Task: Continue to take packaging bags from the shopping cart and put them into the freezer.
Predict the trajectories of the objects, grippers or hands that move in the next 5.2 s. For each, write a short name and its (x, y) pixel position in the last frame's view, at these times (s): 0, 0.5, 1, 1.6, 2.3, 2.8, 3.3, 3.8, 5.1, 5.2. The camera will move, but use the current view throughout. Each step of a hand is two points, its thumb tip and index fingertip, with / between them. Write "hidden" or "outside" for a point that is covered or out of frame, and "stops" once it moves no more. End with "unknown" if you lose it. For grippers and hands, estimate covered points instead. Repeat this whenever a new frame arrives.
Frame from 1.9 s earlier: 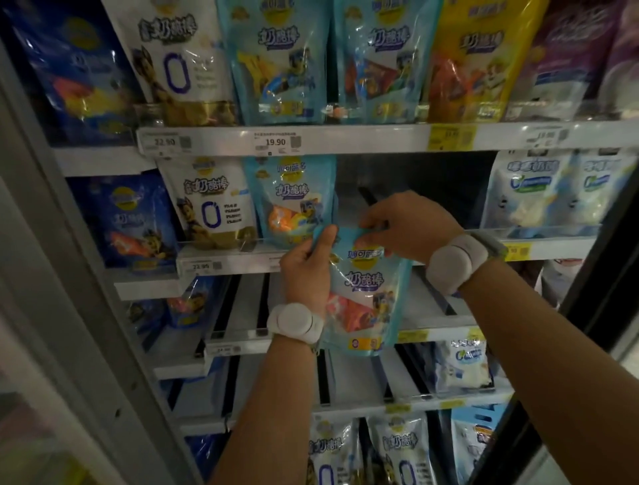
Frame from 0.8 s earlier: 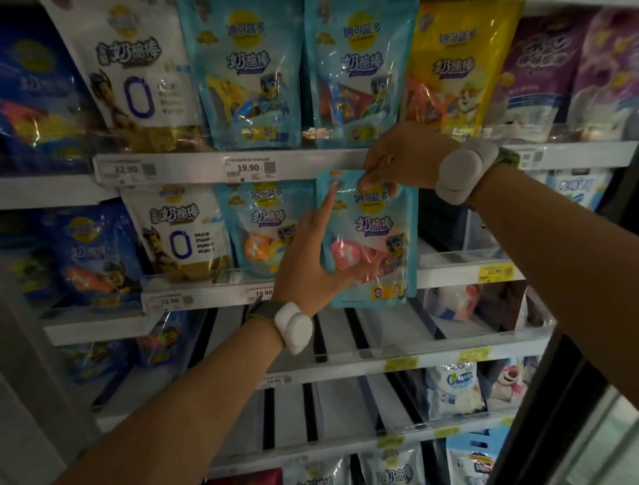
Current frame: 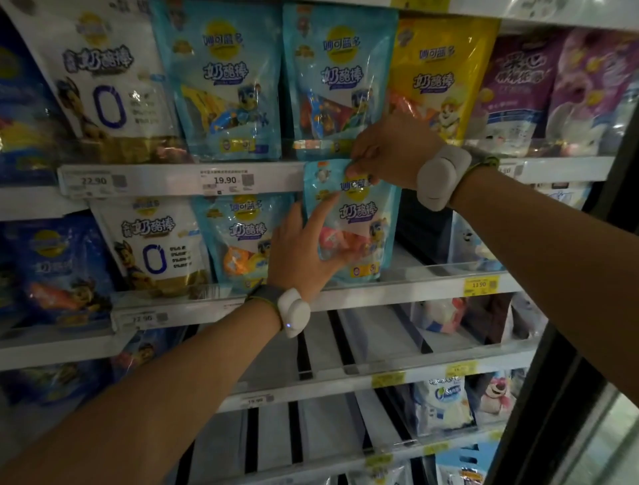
light blue cheese stick pouch: (351, 222) (346, 224) (346, 237) (343, 242) (338, 236) (341, 234) (340, 236) (331, 228) (331, 228) hidden
left hand: (368, 251)/(337, 190) (355, 247)/(326, 196) (352, 260)/(320, 212) (347, 257)/(314, 217) (348, 251)/(318, 208) (327, 224)/(312, 189) (320, 240)/(306, 204) (276, 300)/(263, 274) outside unknown
right hand: (349, 169)/(351, 161) (344, 177)/(344, 168) (341, 194)/(344, 190) (343, 201)/(348, 199) (366, 223)/(346, 193) (386, 190)/(383, 191) (386, 195)/(386, 197) (375, 252)/(376, 249) outside outside

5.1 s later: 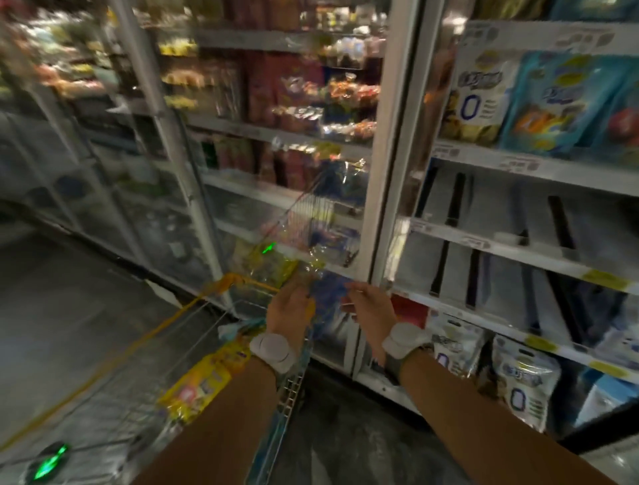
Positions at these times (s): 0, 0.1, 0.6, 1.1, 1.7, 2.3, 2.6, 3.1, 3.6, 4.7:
yellow cheese stick pouch with pink picture: (203, 385) (203, 385) (203, 385) (203, 385) (203, 385) (194, 405) (179, 411) (159, 410) (147, 415) (144, 436)
yellow cheese stick pouch: hidden hidden hidden (244, 350) (244, 350) (244, 350) (244, 350) (244, 350) (244, 350) (210, 400)
white and gold pouch marked 0: hidden hidden hidden hidden hidden hidden (185, 393) (185, 393) (190, 395) (195, 435)
left hand: (310, 285)/(318, 288) (278, 300)/(285, 298) (151, 380)/(154, 373) (134, 436)/(138, 435) (167, 462)/(167, 459) (172, 460)/(174, 461) (165, 440)/(160, 448) (148, 423)/(156, 427) (138, 426)/(137, 428) (134, 442)/(139, 448)
right hand: (356, 292)/(348, 292) (329, 297)/(321, 296) (226, 343)/(217, 344) (193, 372)/(191, 377) (190, 404)/(173, 397) (182, 413)/(179, 417) (173, 395)/(172, 392) (191, 397)/(187, 397) (204, 374)/(209, 368) (191, 380)/(181, 383)

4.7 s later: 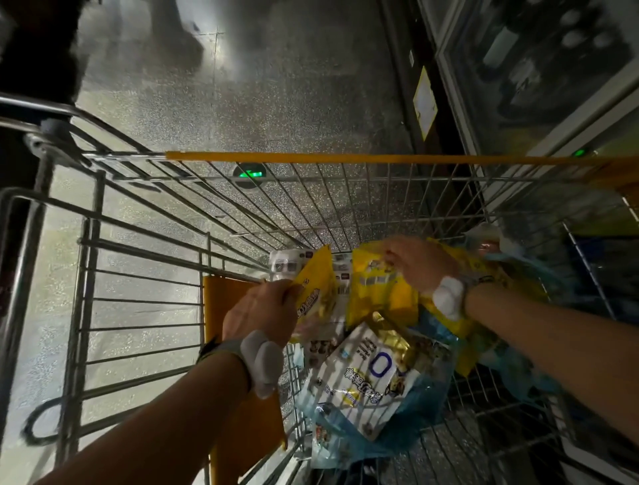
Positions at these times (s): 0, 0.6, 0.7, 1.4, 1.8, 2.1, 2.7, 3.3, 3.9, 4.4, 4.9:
yellow cheese stick pouch with pink picture: (313, 292) (320, 301) (324, 309) (511, 358) hidden hidden hidden hidden hidden hidden hidden
yellow cheese stick pouch: (383, 285) (382, 268) (396, 264) (455, 300) (552, 303) outside hidden hidden hidden hidden hidden
left hand: (299, 280)/(298, 286) (309, 301)/(300, 305) (307, 307)/(311, 302) (409, 336)/(436, 330) (555, 192)/(621, 199) unknown
right hand: (396, 258)/(383, 250) (399, 216)/(388, 219) (415, 197)/(410, 202) (435, 227)/(434, 243) unknown

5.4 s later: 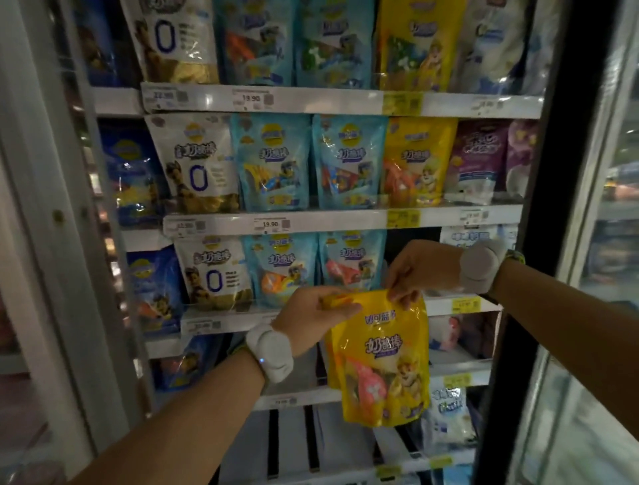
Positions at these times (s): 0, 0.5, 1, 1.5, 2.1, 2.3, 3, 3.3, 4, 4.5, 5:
yellow cheese stick pouch with pink picture: (381, 358) (405, 341) (417, 301) (425, 270) (425, 253) (428, 253) (417, 257) (412, 260) stops
yellow cheese stick pouch: (371, 352) (391, 336) (409, 296) (419, 266) (421, 251) (423, 251) (414, 255) (410, 258) (408, 258) hidden hidden
left hand: (359, 305)/(358, 297) (391, 284)/(395, 291) (403, 245)/(405, 259) (427, 286)/(406, 227) (428, 278)/(415, 234) (427, 277)/(416, 236) (411, 277)/(407, 241) (417, 281)/(405, 246) (393, 268)/(391, 247) (362, 265)/(363, 259) (321, 303)/(306, 304)
right hand: (390, 296)/(389, 294) (407, 288)/(404, 287) (417, 257)/(418, 256) (422, 226)/(420, 221) (425, 209)/(426, 207) (429, 210)/(426, 208) (431, 226)/(427, 224) (427, 233)/(422, 231) (409, 259)/(423, 226) (400, 253)/(435, 230) (370, 303)/(375, 299)

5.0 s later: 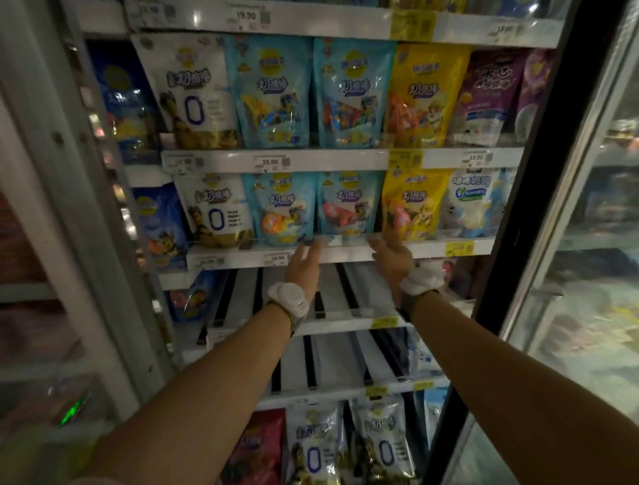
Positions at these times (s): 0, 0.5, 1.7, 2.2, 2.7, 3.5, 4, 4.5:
left hand: (321, 237)/(307, 241) (256, 340)/(269, 343) outside unknown
right hand: (369, 240)/(373, 238) (293, 338)/(295, 333) outside outside outside outside outside outside

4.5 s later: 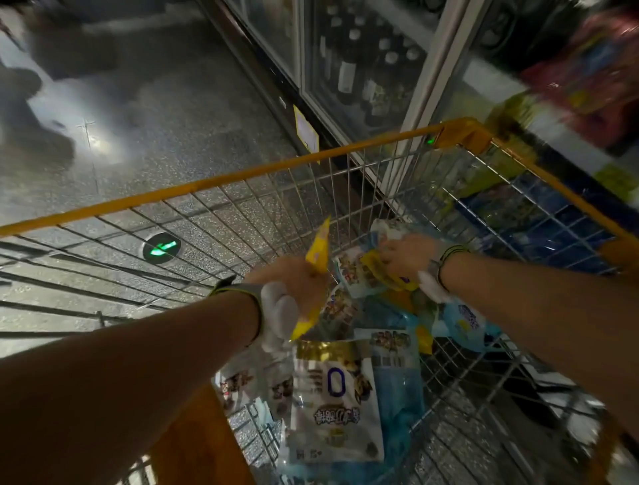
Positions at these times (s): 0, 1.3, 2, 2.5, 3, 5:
yellow cheese stick pouch: (315, 280) (289, 286) (306, 291) (318, 299) (501, 123) hidden
yellow cheese stick pouch: (389, 272) (347, 268) (324, 297) (346, 301) outside hidden
left hand: (330, 270)/(312, 296) (307, 319)/(296, 295) (306, 288)/(294, 292) (332, 273)/(319, 274) outside unknown
right hand: (393, 268)/(382, 266) (383, 234)/(379, 237) (326, 273)/(315, 236) (342, 262)/(342, 265) unknown

